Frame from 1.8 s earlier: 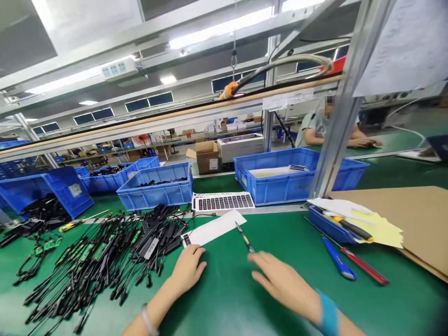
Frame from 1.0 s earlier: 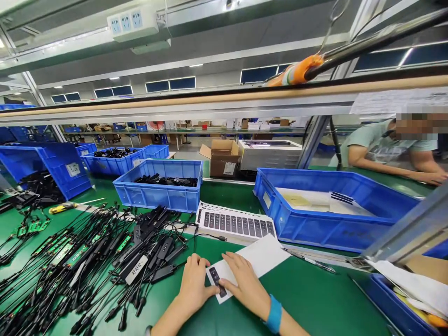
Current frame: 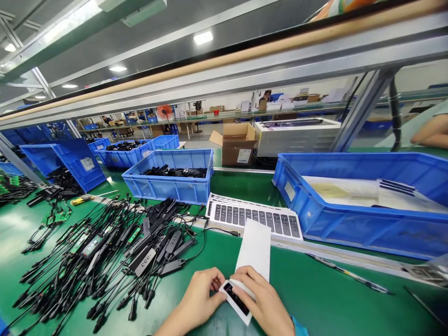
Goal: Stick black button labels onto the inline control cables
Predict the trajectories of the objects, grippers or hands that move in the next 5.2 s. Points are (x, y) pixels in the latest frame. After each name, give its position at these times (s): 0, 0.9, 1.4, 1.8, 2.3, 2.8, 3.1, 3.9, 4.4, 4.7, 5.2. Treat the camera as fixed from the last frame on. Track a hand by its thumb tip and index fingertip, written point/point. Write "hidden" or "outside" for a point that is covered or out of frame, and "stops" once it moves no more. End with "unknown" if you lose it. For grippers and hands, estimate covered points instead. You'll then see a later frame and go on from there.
nearly empty white backing sheet: (253, 261) (253, 270) (302, 227) (345, 189) hidden hidden hidden hidden hidden hidden hidden
black button label: (237, 299) (237, 248) (260, 238) (281, 229) (245, 279) (239, 286) (239, 288) (239, 290) (239, 290) (239, 290) (238, 293)
black inline control cable: hidden hidden (172, 237) (177, 239) (231, 279) (236, 286) (236, 286) (236, 286) (237, 285) (237, 286) (236, 289)
left hand: (227, 298)/(225, 290) (210, 271)/(215, 270) (179, 245)/(178, 245) (191, 243)/(190, 235) (242, 304)/(239, 271) (249, 315)/(246, 276) (249, 315)/(247, 278) (249, 313)/(247, 278) (251, 314)/(248, 280) (251, 316)/(248, 281) (250, 310)/(248, 280)
right hand: (235, 285)/(228, 279) (246, 288)/(237, 248) unknown

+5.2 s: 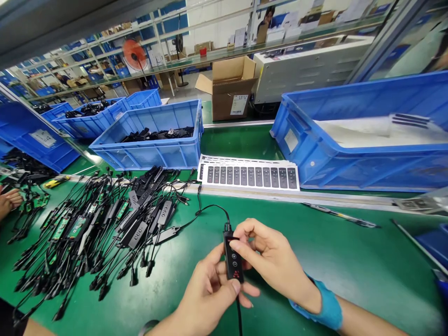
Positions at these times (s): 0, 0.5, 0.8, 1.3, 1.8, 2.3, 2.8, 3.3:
black button label: (234, 259) (235, 259) (229, 252) (224, 247) (302, 239) (327, 240) (358, 241) (393, 241)
black inline control cable: (232, 258) (232, 258) (230, 252) (226, 250) (313, 247) (406, 246) stops
white sheet of black labels: (251, 176) (251, 176) (251, 176) (251, 176) (251, 176) (237, 174) (246, 178) (259, 286)
left hand: (249, 280)/(244, 244) (251, 278)/(242, 243) (248, 284)/(242, 246) (232, 255)/(237, 255) unknown
right hand: (230, 240)/(235, 243) (230, 239)/(234, 242) (225, 260)/(223, 223) (229, 228)/(217, 232) (312, 230)/(301, 225) (259, 185)/(251, 164) (271, 182)/(264, 186) (267, 299)/(265, 292)

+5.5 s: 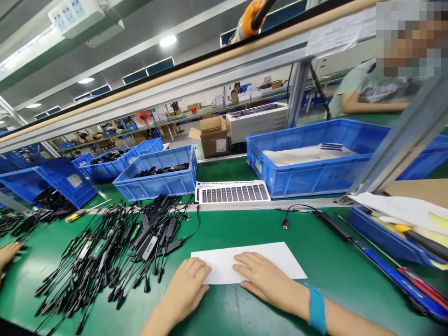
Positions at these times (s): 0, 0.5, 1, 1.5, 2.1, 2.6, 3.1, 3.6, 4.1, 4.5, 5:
white sheet of black labels: (245, 262) (241, 255) (241, 257) (242, 256) (238, 250) (239, 253) (231, 252) (223, 259) (222, 258) stops
left hand: (205, 283)/(212, 274) (203, 268)/(203, 275) (203, 272)/(204, 273) (211, 270)/(212, 267) (223, 264)/(218, 263) (227, 267)/(223, 263) (229, 267)/(225, 268) (225, 279)/(226, 269) (229, 270)/(229, 272) (230, 273)/(229, 273) (234, 274)/(232, 270)
right hand: (245, 283)/(235, 273) (224, 274)/(225, 278) (222, 264)/(224, 272) (221, 265)/(221, 272) (228, 258)/(232, 263) (229, 261)/(233, 267) (239, 258)/(242, 264) (240, 266)/(244, 272) (243, 271)/(243, 274) (244, 271)/(244, 277) (249, 262)/(252, 269)

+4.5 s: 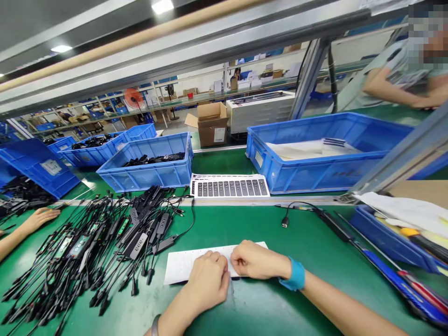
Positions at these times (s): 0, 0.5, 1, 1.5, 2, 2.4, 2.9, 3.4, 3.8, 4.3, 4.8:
white sheet of black labels: (218, 260) (216, 260) (214, 261) (208, 260) (210, 261) (209, 262) (211, 256) (213, 254) (216, 253) (218, 249) (219, 250)
left hand: (227, 273)/(225, 273) (231, 275)/(228, 270) (231, 266)/(234, 265) (243, 266)/(237, 260) (242, 262)/(237, 261) (240, 259)/(236, 257) (222, 260)/(220, 262) (235, 267)/(230, 256) (234, 251)/(231, 250) (209, 251)/(206, 251) (191, 257)/(188, 256)
right hand: (242, 271)/(241, 277) (247, 262)/(250, 269) (251, 265)/(251, 273) (248, 260)/(249, 267) (258, 262)/(259, 267) (261, 253)/(259, 257) (251, 255)/(256, 258) (253, 254)/(255, 258) (247, 252)/(250, 252) (247, 249)/(254, 252) (247, 249)/(255, 252)

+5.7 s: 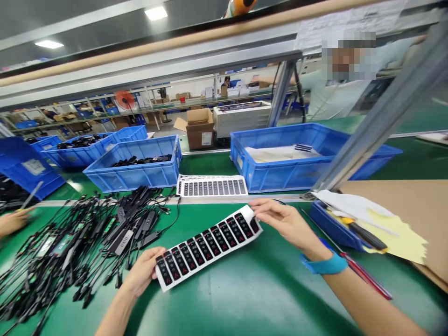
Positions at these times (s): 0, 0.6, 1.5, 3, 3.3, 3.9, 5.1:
white sheet of black labels: (208, 246) (200, 202) stops
black button label: (255, 225) (249, 206) (224, 214) (211, 241) (211, 242) (210, 242) (204, 243)
black inline control cable: hidden (140, 228) (188, 220) (200, 228) (200, 229) (201, 230) (201, 236)
black button label: (244, 225) (214, 181) stops
left hand: (169, 246)/(162, 262) (153, 229)/(149, 225) (202, 240)/(189, 216) (213, 247)/(209, 223) (213, 247)/(207, 223) (215, 249)/(208, 226) (207, 240)/(215, 255)
right hand: (259, 212)/(259, 212) (253, 199)/(256, 199) (224, 200)/(225, 203) (203, 223)/(207, 225) (203, 224)/(205, 225) (204, 226)/(206, 221) (203, 236)/(194, 219)

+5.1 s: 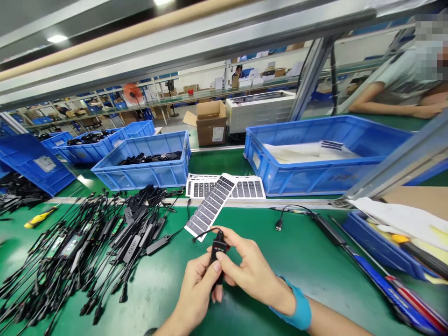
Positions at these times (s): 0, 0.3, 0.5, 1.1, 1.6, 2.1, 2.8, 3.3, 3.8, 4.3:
white sheet of black labels: (211, 206) (211, 206) (209, 205) (219, 221) (221, 221) (219, 217) stops
black button label: (218, 259) (270, 212) (280, 218) (312, 236) stops
black inline control cable: (218, 259) (282, 213) (308, 210) (312, 236) stops
black button label: (226, 182) (226, 182) (226, 182) (247, 211) (250, 212) (258, 188) (247, 202) (254, 223) (234, 259) (232, 264)
black inline control cable: (158, 245) (158, 245) (158, 245) (158, 245) (158, 245) (151, 243) (109, 227) (213, 244) (225, 254) (225, 257)
left hand: (224, 260)/(231, 275) (226, 266)/(221, 237) (209, 268)/(210, 237) (187, 256)/(191, 241) (188, 256)/(191, 240) (156, 243)/(156, 240) (111, 228)/(114, 213) (225, 255)/(222, 234) (246, 284)/(237, 243) (245, 285)/(238, 246)
right hand: (218, 253)/(207, 231) (271, 209)/(265, 183) (316, 212)/(301, 193) (244, 195)/(242, 200) (245, 202)/(247, 204) (267, 187)/(270, 189) (255, 199)/(257, 197) (258, 206)/(258, 210) (228, 236)/(233, 239) (223, 240)/(228, 243)

